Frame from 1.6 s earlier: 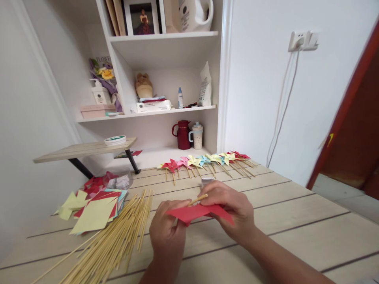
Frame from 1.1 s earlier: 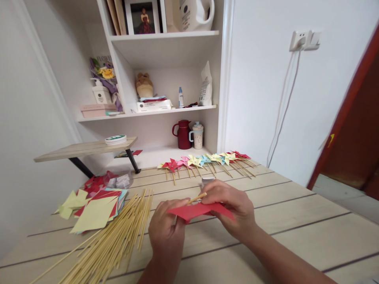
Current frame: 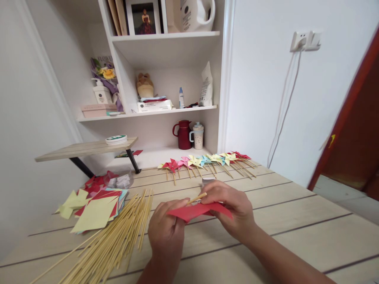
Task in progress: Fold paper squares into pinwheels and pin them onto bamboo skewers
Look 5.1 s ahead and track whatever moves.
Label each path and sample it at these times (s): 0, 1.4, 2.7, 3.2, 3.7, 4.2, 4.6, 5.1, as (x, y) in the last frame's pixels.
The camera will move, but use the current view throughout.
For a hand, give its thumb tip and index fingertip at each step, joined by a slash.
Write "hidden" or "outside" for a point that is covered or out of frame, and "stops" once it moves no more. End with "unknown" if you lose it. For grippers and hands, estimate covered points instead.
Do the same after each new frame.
red paper pinwheel on a bamboo skewer: (198, 211) (198, 209) (197, 213) (198, 215) (200, 218) (205, 203) (208, 198) (207, 199)
left hand: (178, 209)/(189, 203) (177, 208)/(190, 201) (173, 216)/(182, 215) (176, 217)/(184, 205) (180, 218)/(187, 208) (176, 202)/(181, 194) (176, 198)/(173, 183) (177, 200)/(183, 194)
right hand: (205, 203)/(201, 204) (204, 202)/(201, 204) (204, 213)/(213, 209) (205, 208)/(201, 202) (213, 206)/(203, 207) (218, 198)/(209, 196) (223, 192)/(213, 191) (220, 192)/(212, 191)

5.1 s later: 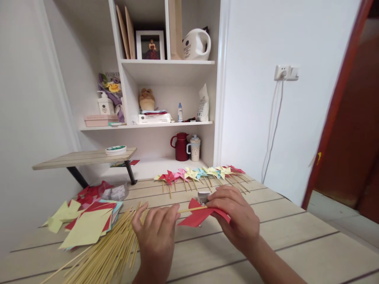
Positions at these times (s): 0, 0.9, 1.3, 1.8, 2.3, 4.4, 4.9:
red paper pinwheel on a bamboo skewer: (203, 214) (206, 211) (202, 202) (174, 183) (170, 186) (204, 168) (204, 170)
left hand: (174, 214)/(180, 208) (178, 214)/(182, 212) (176, 213)/(180, 210) (172, 203)/(177, 209) (172, 205)/(174, 209) unknown
right hand: (215, 207)/(207, 206) (217, 203)/(209, 199) (213, 199)/(217, 183) (213, 189)/(209, 180) (181, 214)/(185, 221) (211, 190)/(213, 190) unknown

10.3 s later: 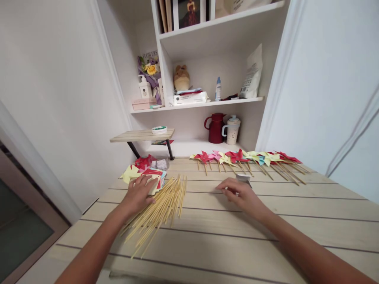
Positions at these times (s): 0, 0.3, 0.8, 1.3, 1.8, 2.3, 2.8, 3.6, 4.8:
yellow paper square: (149, 185) (148, 186) (136, 173) (221, 184) (229, 188) (230, 172) (223, 180) (220, 183) (224, 184)
left hand: (151, 198)/(158, 180) (150, 195)/(158, 188) (144, 174)/(147, 178) (211, 174)/(211, 173) (215, 179)/(216, 183) (207, 176)/(225, 194) (206, 176)/(217, 175) (212, 180)/(219, 178) (213, 179)/(221, 180)
right hand: (224, 190)/(217, 192) (224, 193)/(217, 196) (222, 192)/(215, 193) (232, 172)/(223, 167) (227, 176)/(225, 180) (236, 173)/(233, 174) (232, 184)/(224, 187) (231, 183)/(223, 186) (231, 180)/(237, 185)

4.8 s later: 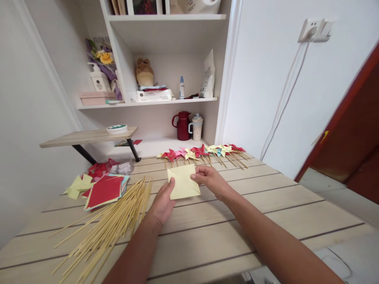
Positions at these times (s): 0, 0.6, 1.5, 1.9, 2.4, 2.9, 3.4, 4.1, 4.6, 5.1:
yellow paper square: (184, 181) (184, 182) (169, 178) (171, 178) (174, 175) (178, 177) (179, 177) (190, 187) (188, 175) (184, 175)
left hand: (176, 178)/(184, 177) (175, 177)/(184, 176) (166, 176)/(170, 169) (166, 175)/(173, 169) (171, 176)/(177, 170) (179, 178)/(183, 172) (186, 185)/(185, 172) (193, 190)/(197, 191) (176, 177)/(177, 173) (180, 180)/(181, 181)
right hand: (190, 176)/(197, 179) (190, 176)/(196, 179) (185, 188)/(175, 183) (185, 186)/(179, 185) (184, 182)/(184, 184) (186, 184)/(185, 187) (186, 184)/(188, 187) (190, 188)/(186, 178) (188, 175)/(187, 173) (187, 181)/(185, 178)

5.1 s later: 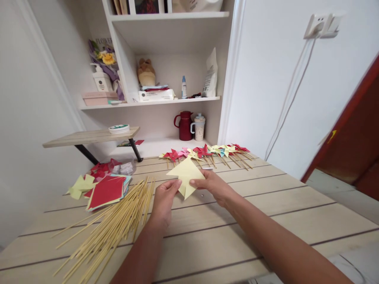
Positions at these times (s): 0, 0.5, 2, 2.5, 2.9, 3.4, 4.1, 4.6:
yellow paper square: (187, 176) (189, 178) (185, 183) (185, 182) (186, 181) (183, 183) (180, 182) (173, 180)
left hand: (183, 181)/(183, 182) (186, 182)/(186, 184) (183, 180)/(185, 180) (183, 180)/(187, 180) (186, 182)/(186, 181) (183, 182)/(182, 183) (179, 181)/(177, 182) (174, 180)/(175, 179)
right hand: (190, 182)/(188, 178) (192, 174)/(189, 179) (185, 184)/(183, 183) (185, 183)/(184, 183) (186, 183)/(185, 183) (188, 177)/(188, 183) (192, 176)/(193, 165) (184, 193)/(178, 187)

